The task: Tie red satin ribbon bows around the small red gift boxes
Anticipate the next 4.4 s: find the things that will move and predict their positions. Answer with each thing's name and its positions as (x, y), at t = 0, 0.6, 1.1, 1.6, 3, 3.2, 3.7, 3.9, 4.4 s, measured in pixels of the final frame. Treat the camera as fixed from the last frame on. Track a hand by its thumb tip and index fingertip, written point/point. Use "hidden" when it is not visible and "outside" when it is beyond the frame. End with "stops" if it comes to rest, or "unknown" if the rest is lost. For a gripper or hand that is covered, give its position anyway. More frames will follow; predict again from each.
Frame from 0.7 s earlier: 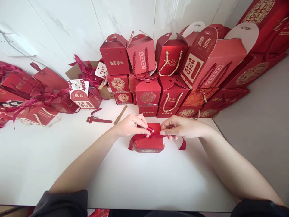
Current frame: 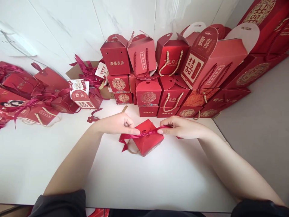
left hand: (140, 134)/(127, 136) (142, 135)/(137, 138) (136, 142)/(133, 143) (150, 138)/(150, 136) (149, 137)/(150, 133) (149, 137)/(150, 134) (150, 135)/(149, 133) (150, 136)/(145, 130) (150, 137)/(140, 130)
right hand: (159, 131)/(168, 136) (161, 136)/(169, 142) (159, 131)/(168, 137) (159, 133)/(169, 137) (154, 132)/(147, 132) (152, 132)/(144, 133) (152, 128)/(152, 129) (149, 129)/(154, 132) (149, 131)/(149, 132)

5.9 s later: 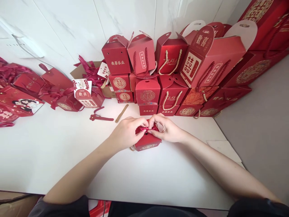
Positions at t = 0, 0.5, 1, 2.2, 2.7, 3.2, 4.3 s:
left hand: (144, 129)/(147, 130) (142, 130)/(144, 133) (137, 129)/(134, 134) (138, 135)/(133, 139) (143, 131)/(141, 127) (144, 130)/(144, 126) (134, 130)/(141, 130)
right hand: (149, 132)/(151, 130) (148, 131)/(147, 131) (148, 132)/(147, 132) (159, 128)/(161, 129) (157, 123)/(157, 126) (155, 133)/(149, 132) (155, 126)/(161, 128)

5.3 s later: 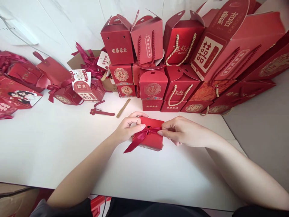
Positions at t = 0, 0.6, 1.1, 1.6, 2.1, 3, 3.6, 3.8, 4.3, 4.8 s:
left hand: (145, 125)/(136, 132) (145, 127)/(134, 132) (145, 123)/(142, 134) (147, 126)/(136, 135) (150, 138)/(138, 135) (150, 142)/(137, 137) (148, 147)/(138, 139) (148, 145)/(134, 138) (140, 144)/(130, 136) (140, 133)/(133, 139)
right hand: (159, 132)/(172, 141) (165, 136)/(175, 140) (157, 131)/(160, 130) (157, 131)/(166, 137) (175, 138)/(177, 142) (153, 131)/(155, 137) (155, 130)/(160, 138) (157, 129)/(163, 136) (159, 129)/(164, 137) (160, 129)/(166, 135)

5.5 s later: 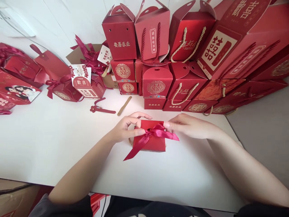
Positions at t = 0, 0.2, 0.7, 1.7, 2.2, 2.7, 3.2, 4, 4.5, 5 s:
left hand: (146, 132)/(135, 135) (150, 136)/(134, 136) (148, 132)/(135, 135) (145, 124)/(134, 134) (146, 126)/(139, 138) (146, 125)/(137, 136) (145, 124)/(145, 136) (145, 124)/(138, 139) (143, 125)/(133, 138) (146, 128)/(141, 133)
right hand: (164, 126)/(173, 136) (165, 138)/(169, 146) (167, 145)/(169, 154) (168, 144)/(170, 148) (176, 150)/(172, 152) (173, 150)/(169, 151) (165, 130)/(162, 128) (165, 137)/(168, 141) (166, 132)/(169, 138) (166, 121)/(168, 132)

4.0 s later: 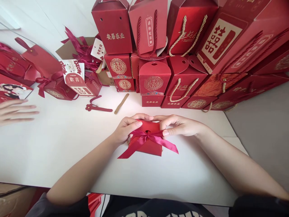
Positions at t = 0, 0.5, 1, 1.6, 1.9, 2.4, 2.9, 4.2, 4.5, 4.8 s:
small red gift box: (147, 138) (149, 137) (152, 134) (151, 135) (150, 134) (147, 133) (146, 135) (135, 118) (135, 116) (137, 118)
red satin ribbon: (146, 135) (147, 134) (151, 131) (145, 131) (145, 132) (145, 128) (149, 132) (134, 123) (135, 120) (137, 121)
left hand: (143, 122)/(136, 138) (140, 124)/(131, 137) (143, 127)/(138, 132) (143, 124)/(137, 133) (140, 122)/(132, 130) (133, 117)/(130, 125) (146, 127)/(144, 129) (133, 121)/(127, 101) (129, 124)/(121, 102) (131, 125)/(125, 104)
right hand: (163, 136)/(166, 139) (165, 131)/(168, 137) (164, 119)/(166, 131) (149, 131)/(150, 133) (149, 131)/(149, 133) (157, 117)/(154, 122) (156, 123)/(163, 132) (152, 121)/(151, 132) (148, 135)/(142, 143) (146, 151)/(132, 148)

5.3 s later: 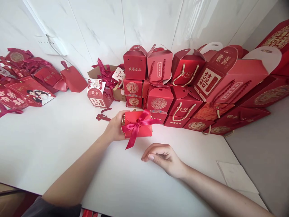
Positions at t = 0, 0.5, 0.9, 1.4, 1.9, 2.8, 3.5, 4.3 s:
small red gift box: (138, 125) (143, 130) (143, 128) (143, 133) (143, 133) (142, 134) (142, 135) (139, 137)
red satin ribbon: (137, 125) (144, 130) (145, 125) (143, 130) (144, 130) (142, 130) (142, 132) (138, 134)
left hand: (133, 135)/(130, 113) (136, 138)/(135, 115) (139, 143)/(139, 113) (125, 118)/(132, 121) (136, 131)/(134, 135) (139, 122)/(132, 131) (142, 129)/(134, 133) (128, 120)/(136, 115)
right hand: (149, 157)/(144, 162) (152, 149)/(147, 157) (156, 140)/(154, 157) (170, 128)/(160, 135) (159, 138)/(157, 152) (155, 145)/(159, 163) (155, 143)/(157, 161) (152, 164)/(152, 171)

